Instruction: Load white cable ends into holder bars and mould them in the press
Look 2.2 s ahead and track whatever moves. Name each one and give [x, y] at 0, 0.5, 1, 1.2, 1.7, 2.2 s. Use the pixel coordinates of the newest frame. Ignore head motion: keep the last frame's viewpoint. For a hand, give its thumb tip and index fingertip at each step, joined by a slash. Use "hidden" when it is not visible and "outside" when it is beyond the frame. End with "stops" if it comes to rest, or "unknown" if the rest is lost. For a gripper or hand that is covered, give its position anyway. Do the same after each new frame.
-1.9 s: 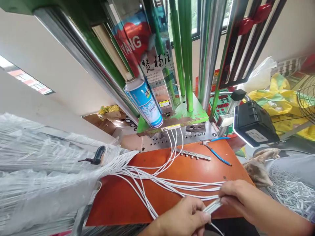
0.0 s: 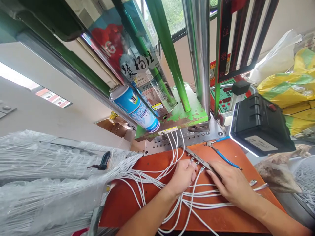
bunch of white cables: [178, 211] [177, 215] [176, 216] [176, 215] [176, 217] [176, 221]
left hand: [197, 160]/[197, 169] [187, 158]/[186, 165] [194, 158]/[193, 165] [191, 158]/[190, 165] [190, 157]/[187, 165] [189, 165]/[187, 172]

